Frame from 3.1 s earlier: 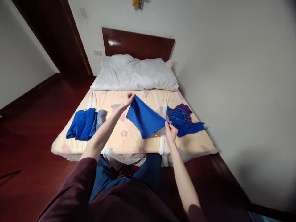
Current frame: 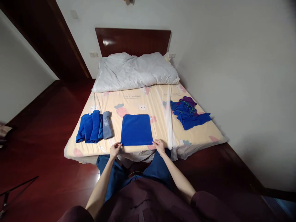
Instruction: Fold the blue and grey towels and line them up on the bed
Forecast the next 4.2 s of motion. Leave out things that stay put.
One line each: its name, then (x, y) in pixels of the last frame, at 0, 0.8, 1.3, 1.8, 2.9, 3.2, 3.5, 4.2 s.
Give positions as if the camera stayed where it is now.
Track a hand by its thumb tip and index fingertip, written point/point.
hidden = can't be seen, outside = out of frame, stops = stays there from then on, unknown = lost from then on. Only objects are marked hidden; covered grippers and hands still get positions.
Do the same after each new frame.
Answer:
left hand: (122, 144)/(121, 144) (122, 148)/(121, 149) (121, 147)/(120, 150) (123, 126)/(123, 128) (123, 119)/(122, 120) (125, 121)/(124, 120) (124, 117)/(124, 116) (131, 120)/(129, 116)
right hand: (152, 143)/(154, 142) (154, 146)/(155, 143) (153, 147)/(153, 145) (147, 124)/(148, 125) (147, 118)/(147, 119) (147, 119)/(147, 119) unknown

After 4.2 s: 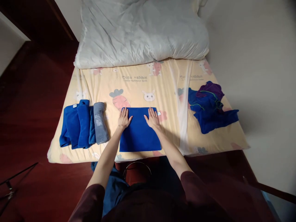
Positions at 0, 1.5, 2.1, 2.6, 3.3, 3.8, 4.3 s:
small square blue towel: (140, 129) (140, 135) (140, 135) (140, 135) (140, 140) (141, 139) (141, 136)
left hand: (132, 117)/(128, 109) (123, 161)/(119, 151) (119, 160)/(119, 154) (122, 150)/(121, 152) (124, 161)/(124, 154) (122, 157)/(125, 153) (122, 152)/(123, 150)
right hand: (144, 116)/(147, 109) (160, 153)/(163, 144) (163, 158)/(164, 153) (159, 148)/(159, 152) (159, 158)/(159, 151) (161, 157)/(157, 150) (161, 152)/(159, 149)

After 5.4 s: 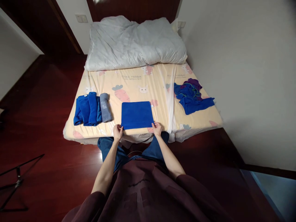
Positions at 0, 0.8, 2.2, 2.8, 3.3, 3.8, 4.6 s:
small square blue towel: (137, 115) (137, 115) (136, 118) (136, 119) (136, 119) (136, 118) (136, 122)
left hand: (122, 126)/(121, 126) (125, 129)/(128, 123) (121, 127)/(120, 130) (121, 127)/(120, 130) (124, 131)/(124, 127) (125, 131)/(126, 123) (122, 134)/(127, 128)
right hand: (152, 122)/(153, 123) (149, 127)/(147, 121) (153, 124)/(154, 128) (152, 124)/(153, 128) (151, 128)/(150, 124) (149, 128)/(147, 122) (152, 132)/(147, 127)

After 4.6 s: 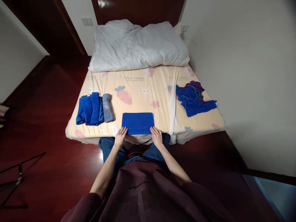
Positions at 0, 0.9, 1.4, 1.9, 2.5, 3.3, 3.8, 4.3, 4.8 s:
left hand: (123, 135)/(128, 129) (123, 127)/(121, 125) (124, 128)/(121, 124) (127, 133)/(128, 124) (124, 132)/(128, 126) (124, 127)/(123, 125) (123, 125)/(122, 123) (124, 125)/(122, 121) (132, 131)/(132, 124)
right hand: (153, 134)/(149, 128) (154, 125)/(155, 125) (154, 126)/(155, 122) (150, 130)/(148, 124) (152, 130)/(148, 125) (153, 126)/(153, 124) (153, 124)/(153, 124) (152, 123)/(154, 120) (143, 131)/(142, 123)

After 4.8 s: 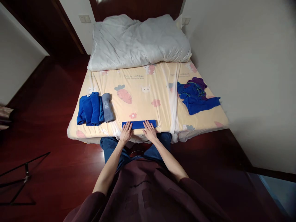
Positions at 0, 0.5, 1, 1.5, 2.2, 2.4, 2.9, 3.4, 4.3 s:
small square blue towel: (139, 125) (138, 125) (140, 126) (131, 117) (114, 106) (113, 108) (113, 109) (113, 108) (114, 101)
left hand: (133, 131)/(132, 123) (124, 129)/(128, 123) (125, 129)/(127, 122) (133, 124)/(129, 116) (116, 115)/(114, 111) (115, 116)/(113, 113) (114, 117)/(113, 115) (115, 117)/(109, 110) (128, 125)/(131, 122)
right hand: (144, 130)/(143, 122) (147, 130)/(147, 121) (130, 128)/(127, 124) (126, 114)/(126, 111) (105, 103)/(105, 99) (106, 103)/(106, 99) (106, 103)/(106, 99) (106, 104)/(106, 93) (145, 146)/(144, 145)

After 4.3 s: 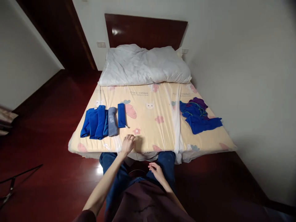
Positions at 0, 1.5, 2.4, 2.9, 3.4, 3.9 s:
small square blue towel: (122, 115) (118, 121) hidden hidden hidden hidden
long blue towel: (203, 125) (203, 125) (203, 125) (203, 122) (177, 127) (161, 137)
left hand: (133, 141)/(136, 138) (121, 137)/(125, 131) (133, 166)/(136, 166) unknown
right hand: (149, 166)/(148, 165) (120, 118)/(122, 114) (177, 127)/(175, 126) (200, 124)/(198, 121) (155, 134)/(150, 132) (145, 153)/(141, 147)

